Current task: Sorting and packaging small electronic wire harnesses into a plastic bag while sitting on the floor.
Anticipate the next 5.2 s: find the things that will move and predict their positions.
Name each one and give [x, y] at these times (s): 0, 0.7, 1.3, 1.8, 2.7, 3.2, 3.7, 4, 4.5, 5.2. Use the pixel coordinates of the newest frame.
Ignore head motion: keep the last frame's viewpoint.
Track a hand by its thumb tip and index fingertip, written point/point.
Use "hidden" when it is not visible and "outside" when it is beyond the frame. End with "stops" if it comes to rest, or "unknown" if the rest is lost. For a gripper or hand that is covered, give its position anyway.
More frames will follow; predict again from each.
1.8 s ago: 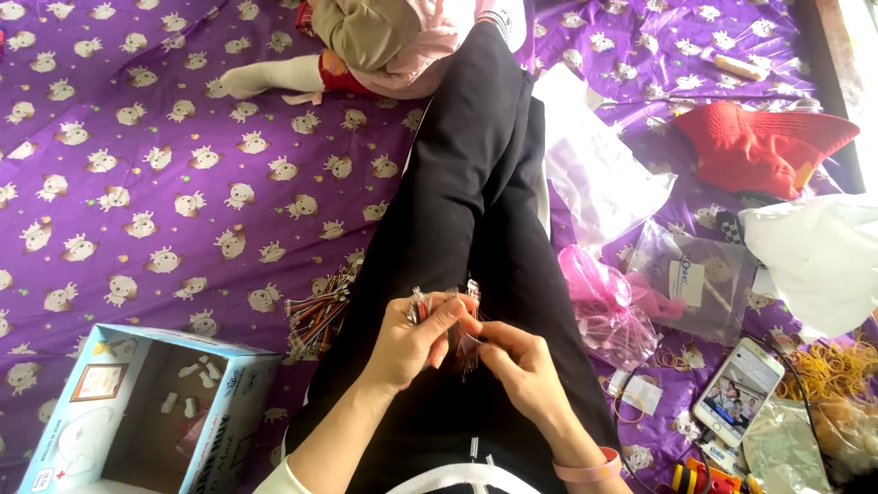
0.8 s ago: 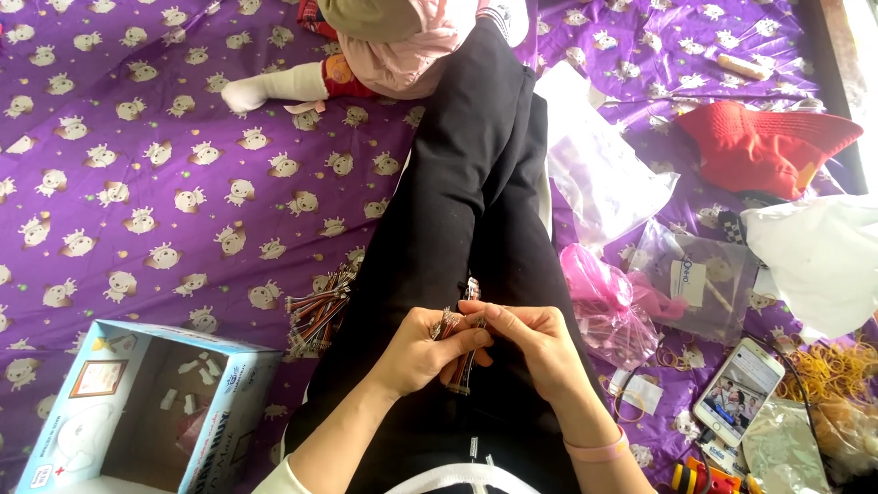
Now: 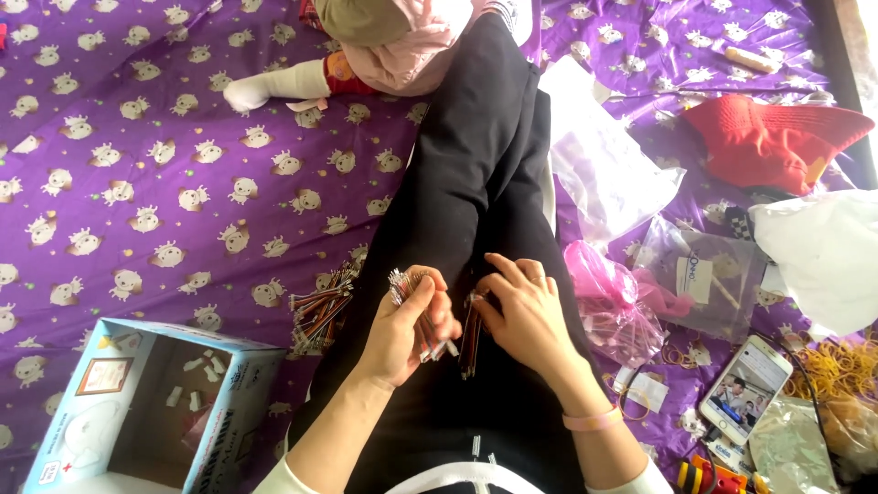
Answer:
bundle of multicolored wire harnesses: [417, 313] [428, 323] [427, 315] [425, 314] [447, 323] [428, 315] [464, 337] [465, 333] [467, 335] [458, 334]
short multicolored wire harness: [472, 329] [466, 295] [460, 294] [460, 311] [469, 299] [464, 317] [480, 369] stops
left hand: [427, 277]/[439, 286] [463, 308]/[478, 292] [463, 305]/[479, 303] [451, 291]/[473, 289] [483, 324]/[499, 326] [462, 297]/[479, 298] [507, 350]/[504, 363] [509, 345]/[503, 361] [512, 344]/[490, 367] [500, 344]/[504, 352]
right hand: [478, 303]/[482, 293] [508, 310]/[503, 304] [468, 338]/[457, 341] [466, 355]/[462, 364] [475, 348]/[465, 343] [478, 363]/[466, 352] [496, 321]/[484, 326] [498, 321]/[488, 328] [498, 321]/[492, 328] [507, 322]/[483, 325]

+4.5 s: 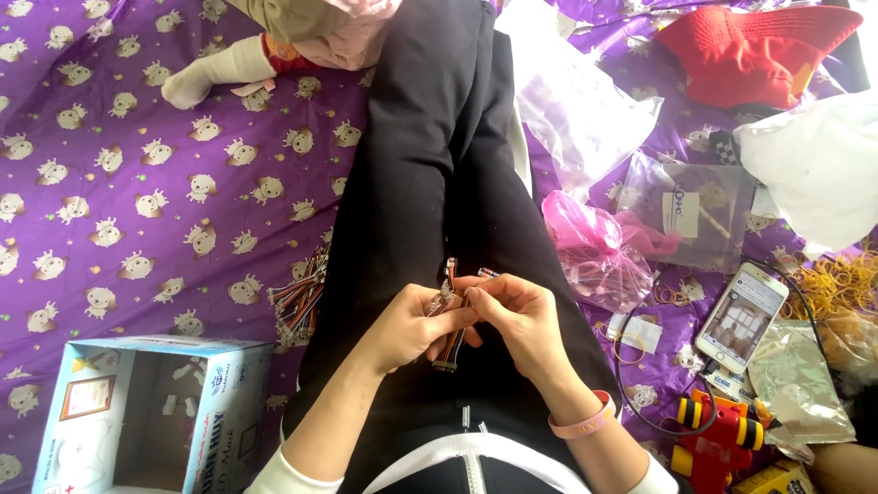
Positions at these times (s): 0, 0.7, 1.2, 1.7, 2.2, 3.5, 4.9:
bundle of multicolored wire harnesses: [436, 310] [428, 310] [451, 305] [400, 292] [404, 301] [399, 299] [413, 314]
short multicolored wire harness: [487, 274] [487, 274] [477, 290] [467, 306] [498, 282] [434, 288] [444, 345]
short multicolored wire harness: hidden hidden hidden hidden [460, 265] [445, 203] [445, 203]
left hand: [483, 313]/[462, 340] [471, 315]/[478, 322] [482, 300]/[478, 331] [416, 255]/[438, 263] [445, 290]/[455, 299] [423, 264]/[446, 267] [465, 312]/[454, 340]
right hand: [469, 291]/[465, 298] [478, 291]/[455, 296] [481, 267]/[466, 270] [483, 264]/[487, 246] [504, 262]/[512, 256] [449, 324]/[441, 337] [477, 286]/[443, 286]

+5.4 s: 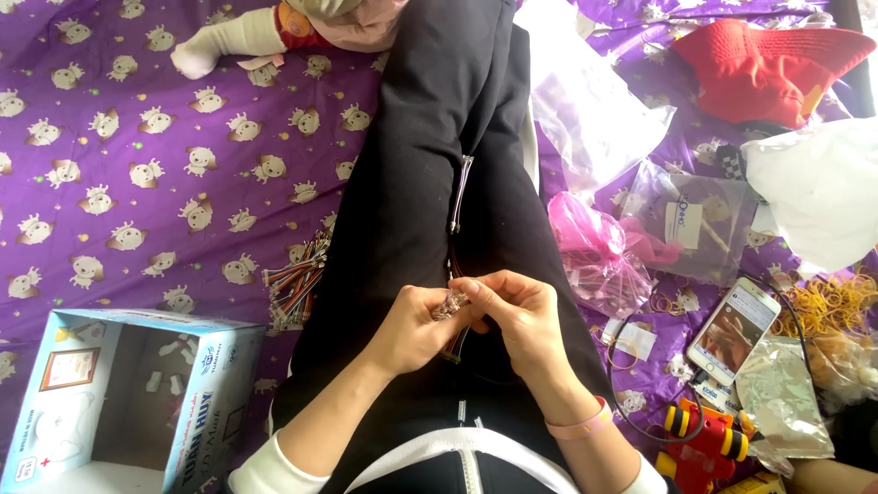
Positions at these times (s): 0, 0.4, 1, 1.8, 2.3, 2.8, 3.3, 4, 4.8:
bundle of multicolored wire harnesses: [446, 307] [419, 293] [406, 286] [414, 297] [417, 288] [416, 291] [421, 292] [446, 303] [444, 304]
short multicolored wire harness: [461, 193] [461, 193] [468, 252] [450, 316] [490, 246] [457, 272] [464, 283] [472, 335] [469, 339]
left hand: [489, 312]/[476, 333] [442, 264]/[459, 273] [443, 266]/[454, 276] [413, 243]/[465, 248] [448, 267]/[469, 276] [465, 275]/[468, 284] [471, 277]/[470, 301] [499, 309]/[480, 340] [493, 309]/[483, 338]
right hand: [465, 284]/[462, 290] [453, 223]/[468, 226] [484, 288]/[478, 292] [458, 371]/[440, 366] [485, 291]/[471, 288] [462, 316]/[458, 328] [461, 334]/[461, 351] [489, 284]/[470, 292] [489, 289]/[476, 294]

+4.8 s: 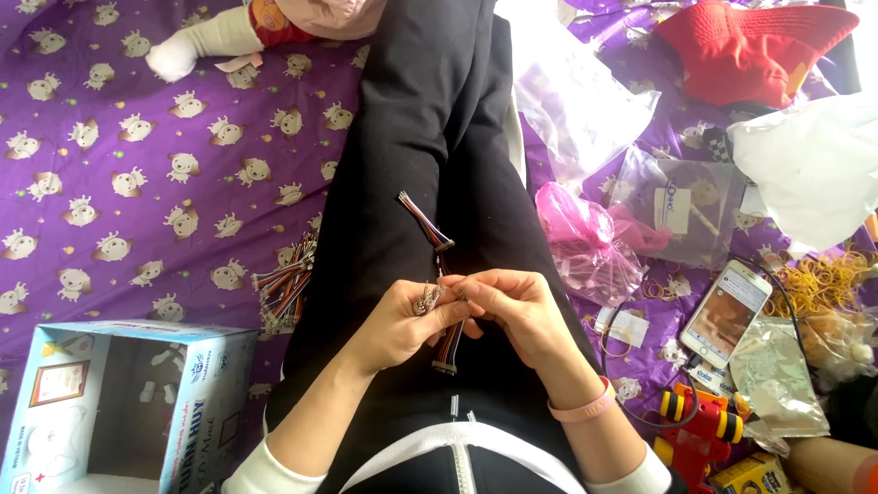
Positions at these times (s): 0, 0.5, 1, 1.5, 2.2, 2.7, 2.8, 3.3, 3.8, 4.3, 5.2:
bundle of multicolored wire harnesses: [427, 302] [436, 304] [442, 307] [440, 313] [425, 301] [426, 308] [405, 299] [384, 290] [386, 286] [388, 286] [393, 290]
short multicolored wire harness: [424, 221] [424, 221] [424, 221] [424, 221] [424, 221] [424, 221] [424, 221] [432, 207] [416, 255] [421, 257] [425, 275]
left hand: [476, 305]/[467, 335] [479, 308]/[464, 339] [480, 302]/[464, 345] [479, 299]/[449, 342] [472, 295]/[466, 335] [469, 299]/[465, 330] [439, 271]/[453, 275] [416, 259]/[420, 249] [430, 261]/[437, 267] [435, 266]/[438, 271] [450, 285]/[442, 309]
right hand: [472, 284]/[461, 290] [458, 294]/[455, 287] [462, 275]/[452, 281] [468, 271]/[457, 277] [484, 263]/[448, 270] [459, 269]/[451, 272] [473, 245]/[461, 249] [438, 250]/[443, 244] [439, 295]/[438, 308] [440, 301]/[442, 317] [476, 287]/[435, 320]

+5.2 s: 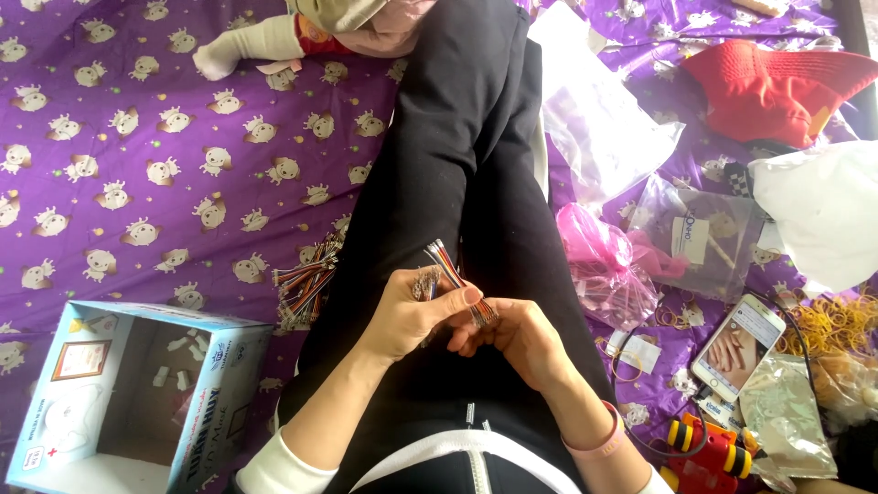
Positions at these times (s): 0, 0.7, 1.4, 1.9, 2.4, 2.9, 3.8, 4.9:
bundle of multicolored wire harnesses: [427, 292] [412, 294] [402, 292] [417, 298] [438, 285] [467, 280] [435, 267] [410, 267]
short multicolored wire harness: [458, 281] [468, 322] hidden hidden hidden hidden hidden hidden
short multicolored wire harness: hidden hidden [462, 305] [462, 305] [477, 292] [494, 277] [480, 235] [448, 257]
left hand: [483, 292]/[473, 315] [452, 280]/[462, 285] [417, 250]/[440, 255] [453, 267]/[473, 285] [477, 277]/[488, 284] [477, 292]/[485, 285] [483, 273]/[478, 264] [446, 238]/[463, 241]
right hand: [505, 298]/[461, 326] [477, 320]/[470, 333] [457, 323]/[478, 317] [473, 298]/[483, 285] [478, 315]/[482, 297] [507, 289]/[505, 284] [483, 278]/[462, 278] [470, 298]/[455, 297]

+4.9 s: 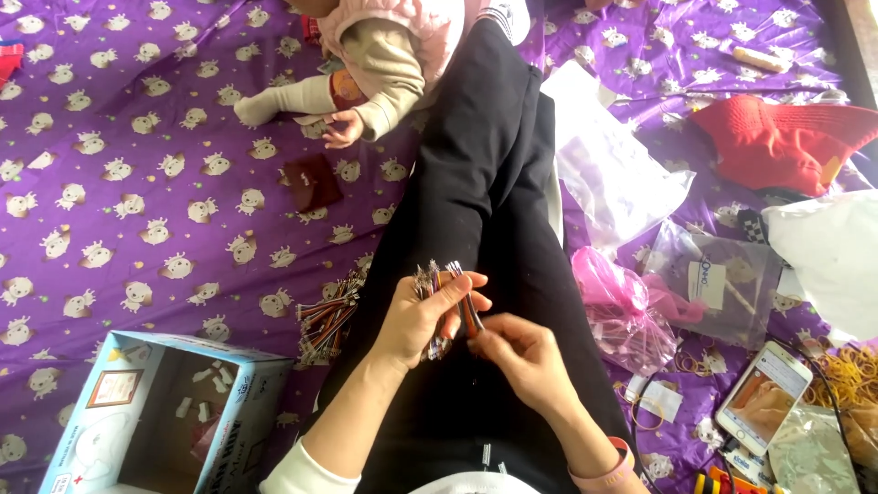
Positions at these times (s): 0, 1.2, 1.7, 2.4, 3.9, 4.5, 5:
bundle of multicolored wire harnesses: [431, 307] [466, 320] [460, 319] [469, 317] [469, 316] [474, 312] [476, 309]
short multicolored wire harness: [465, 299] [477, 355] [477, 354] [480, 349] [484, 347] [480, 336] [482, 336]
left hand: [464, 281]/[480, 284] [509, 331]/[504, 347] [512, 324]/[491, 349] [516, 324]/[496, 352] [511, 328]/[497, 344] [511, 330]/[509, 336] [514, 314]/[502, 338]
right hand: [485, 339]/[471, 337] [502, 312]/[497, 313] [503, 311]/[494, 314] [505, 306]/[496, 309] [508, 305]/[497, 308] [503, 298]/[495, 303] [510, 289]/[499, 293]

